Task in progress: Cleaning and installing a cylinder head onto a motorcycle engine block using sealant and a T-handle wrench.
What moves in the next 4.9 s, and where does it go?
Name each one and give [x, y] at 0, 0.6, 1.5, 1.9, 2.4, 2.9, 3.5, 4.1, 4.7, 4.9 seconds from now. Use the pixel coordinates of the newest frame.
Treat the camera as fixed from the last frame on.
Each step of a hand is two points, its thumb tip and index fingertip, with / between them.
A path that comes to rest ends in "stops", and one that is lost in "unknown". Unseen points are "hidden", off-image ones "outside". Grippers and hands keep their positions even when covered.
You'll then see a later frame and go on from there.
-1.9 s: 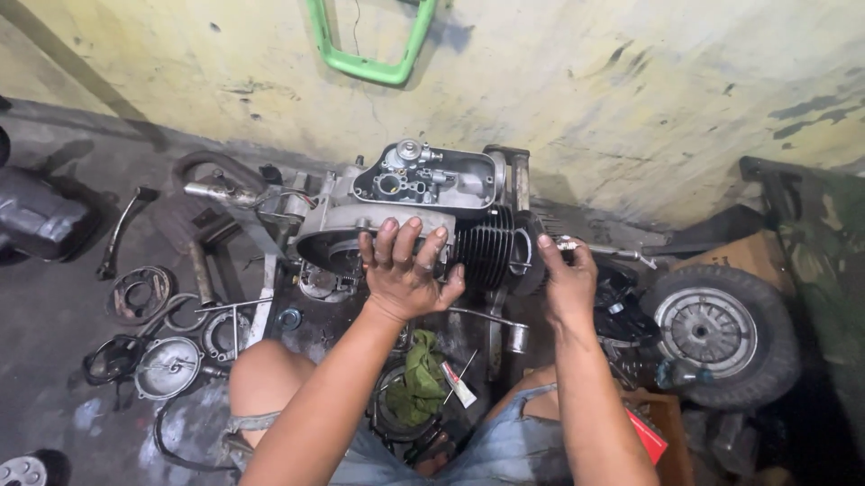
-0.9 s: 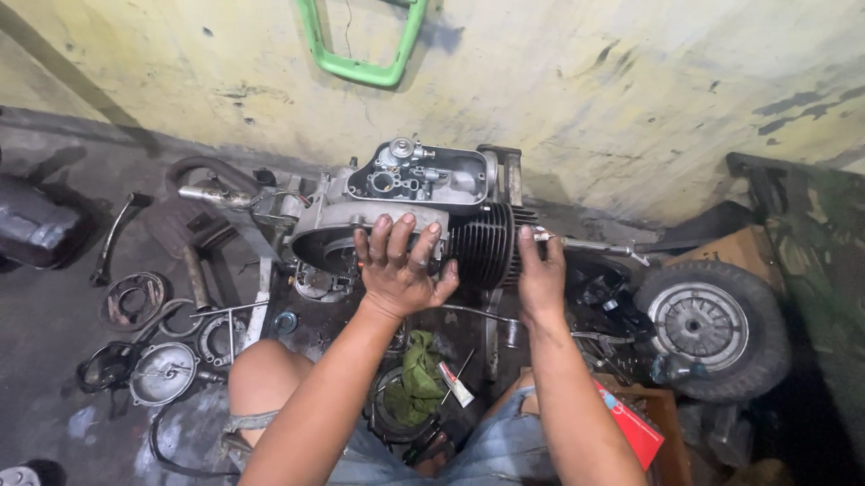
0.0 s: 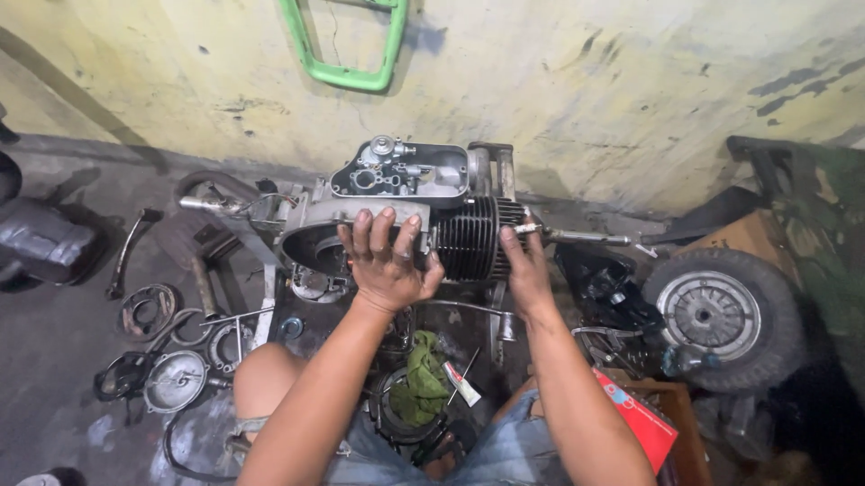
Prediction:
clear plastic parts container: [396, 332] [396, 332] [396, 332] [396, 332] [396, 332] [389, 340] [401, 378] [432, 380] [431, 400] [441, 393]
green rag: [422, 379] [422, 379] [419, 383] [413, 399] [429, 396] [429, 409] [429, 409] hidden hidden hidden
long steel bolt: hidden hidden hidden hidden hidden hidden hidden hidden [437, 362] [454, 386]
left hand: [432, 253]/[421, 215] [424, 273]/[418, 225] [398, 389]/[380, 374] [395, 388]/[375, 381] [385, 370]/[372, 369] [364, 346]/[349, 351] [393, 381]/[400, 381] [411, 383]/[414, 384] [419, 398]/[425, 393] [410, 395]/[414, 391]
right hand: [508, 229]/[525, 211] [449, 284]/[538, 251] [423, 394]/[429, 362] [403, 355]/[406, 343] [417, 350]/[417, 347] [417, 359]/[415, 353] [403, 380]/[412, 368] [441, 390]/[450, 383] [450, 390]/[452, 371] [459, 379]/[458, 373]

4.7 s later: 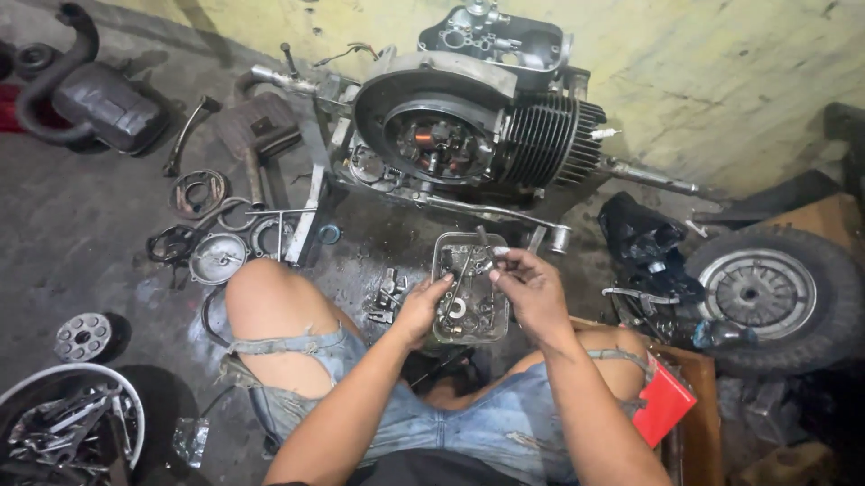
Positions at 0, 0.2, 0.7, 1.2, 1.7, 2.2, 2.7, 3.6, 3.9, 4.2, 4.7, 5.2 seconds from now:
clear plastic parts container: [469, 288] [475, 291] [494, 281] [501, 276] [501, 277] [492, 271] [491, 278] [480, 303] [483, 292] [486, 290] [481, 285] [487, 277]
long steel bolt: [485, 246] [500, 265] [665, 148] [656, 128] [622, 129] [608, 137] hidden hidden hidden hidden hidden hidden
left hand: [461, 276]/[464, 281] [449, 281]/[450, 285] [492, 267]/[487, 271] [489, 262]/[494, 266] [489, 262]/[488, 266] [485, 262]/[487, 267] [476, 270]/[463, 272] [479, 297]/[481, 287] [471, 293]/[473, 285] [475, 289]/[476, 283] [467, 283]/[469, 279] [473, 274]/[476, 274]
right hand: [493, 273]/[498, 257] [507, 258]/[506, 254] [705, 151]/[748, 152] [673, 128]/[701, 127] [640, 128]/[647, 121] [612, 129]/[617, 124] [605, 126]/[603, 130] [481, 261]/[484, 266] [601, 205]/[601, 205] [573, 183]/[572, 182] [573, 181]/[569, 170] [571, 178]/[568, 171]

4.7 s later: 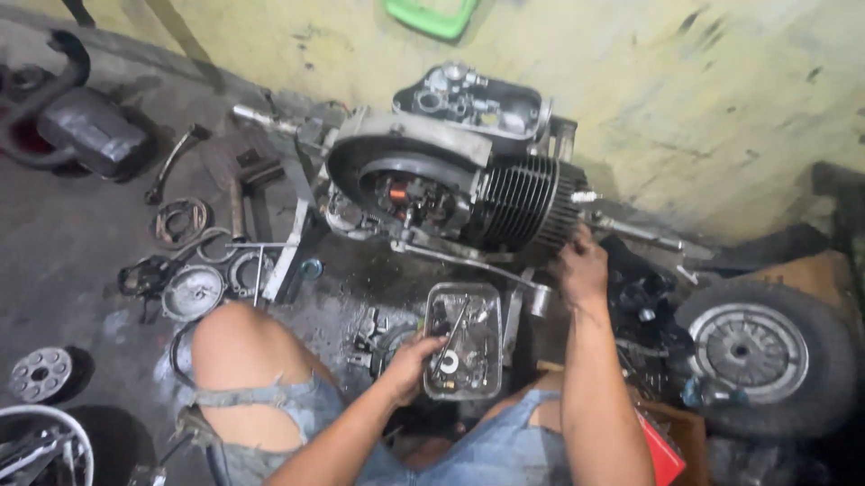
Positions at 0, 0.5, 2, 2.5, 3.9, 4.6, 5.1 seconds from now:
clear plastic parts container: [462, 340] [469, 332] [461, 330] [465, 327] [454, 328] [453, 356] [454, 354]
left hand: [446, 340]/[450, 333] [453, 331]/[456, 329] [444, 313]/[451, 313] [439, 318]/[449, 320] [435, 328]/[428, 302] [440, 341]/[431, 313] [438, 333]/[430, 316]
right hand: [558, 239]/[554, 228] [556, 236]/[553, 229] [489, 327]/[491, 326] [455, 350]/[453, 356] [451, 351]/[453, 355] [460, 323]/[458, 317] [453, 318]/[450, 315]

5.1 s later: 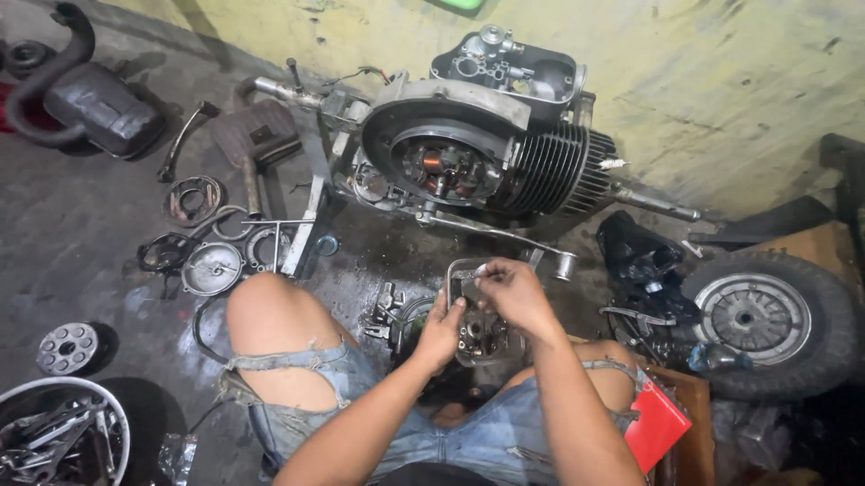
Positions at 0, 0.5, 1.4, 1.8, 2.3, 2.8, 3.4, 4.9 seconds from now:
clear plastic parts container: [480, 317] [484, 314] [485, 312] [477, 305] [462, 287] [439, 276] [445, 259] [456, 263]
long steel bolt: [468, 274] [487, 295] [499, 296] [492, 319] [510, 275] [521, 247] [609, 227] [614, 208]
left hand: [466, 297]/[455, 282] [469, 300]/[458, 282] [467, 305]/[464, 290] [457, 299]/[456, 286] [444, 283]/[433, 271] [431, 268]/[413, 265] [433, 267]/[426, 256] [459, 278]/[457, 284]
right hand: [481, 282]/[477, 280] [482, 295]/[487, 290] [498, 293]/[502, 295] [482, 325]/[487, 326] [508, 291]/[500, 293] [521, 258]/[525, 264] [607, 233]/[608, 231] [639, 216]/[633, 211]

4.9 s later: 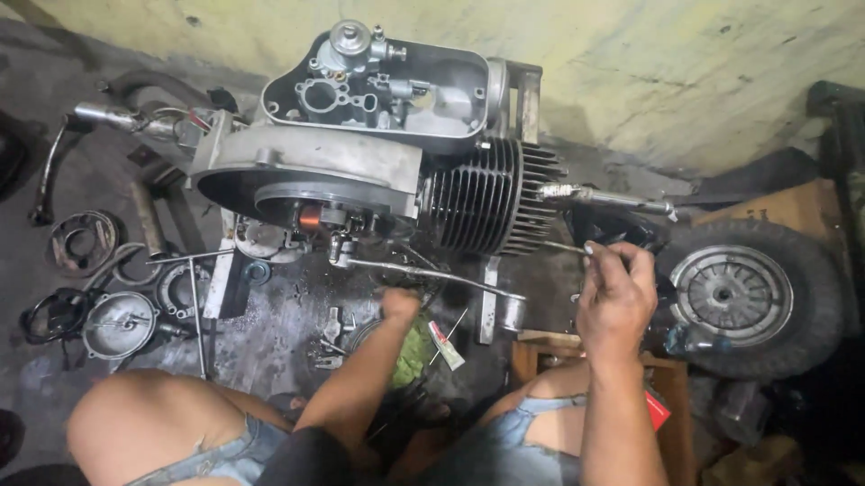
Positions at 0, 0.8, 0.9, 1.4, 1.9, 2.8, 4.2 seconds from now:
long steel bolt: [565, 247] [562, 246] [561, 243] [555, 246] [543, 241] hidden hidden
three-way socket wrench: hidden hidden hidden hidden hidden [344, 362] [443, 355]
left hand: [413, 294]/[413, 300] [534, 259]/[522, 246] [530, 260]/[520, 246] [524, 266]/[504, 247] [479, 292]/[482, 267] [331, 346]/[319, 346] [407, 336]/[409, 335]
right hand: [596, 257]/[588, 252] [576, 256]/[574, 242] [573, 252]/[572, 238] [568, 253]/[566, 249] [533, 248]/[533, 239] [354, 373]/[351, 350] [436, 388]/[456, 342]

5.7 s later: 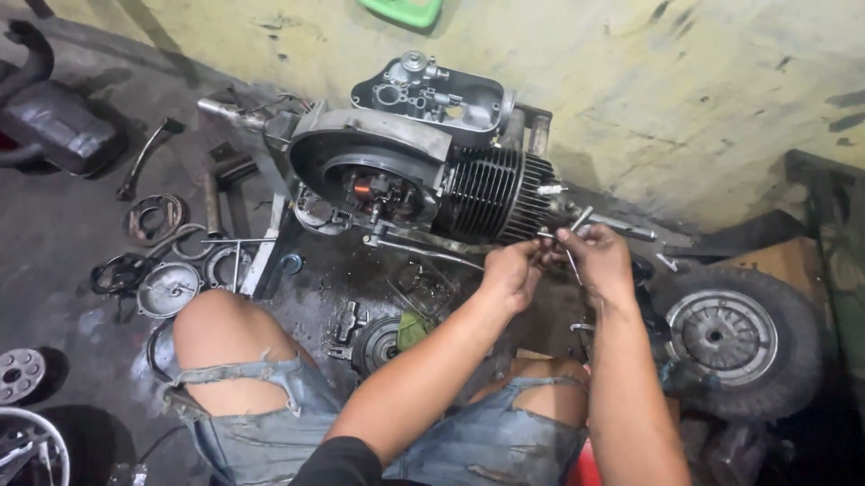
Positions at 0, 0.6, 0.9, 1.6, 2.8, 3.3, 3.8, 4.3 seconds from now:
right hand: [566, 229]/[577, 235] [569, 230]/[560, 254] [565, 259]/[566, 249] [574, 239]/[570, 252] [559, 231]/[554, 252] [569, 235]/[567, 259] [573, 241]/[571, 221] [573, 250]/[572, 226]

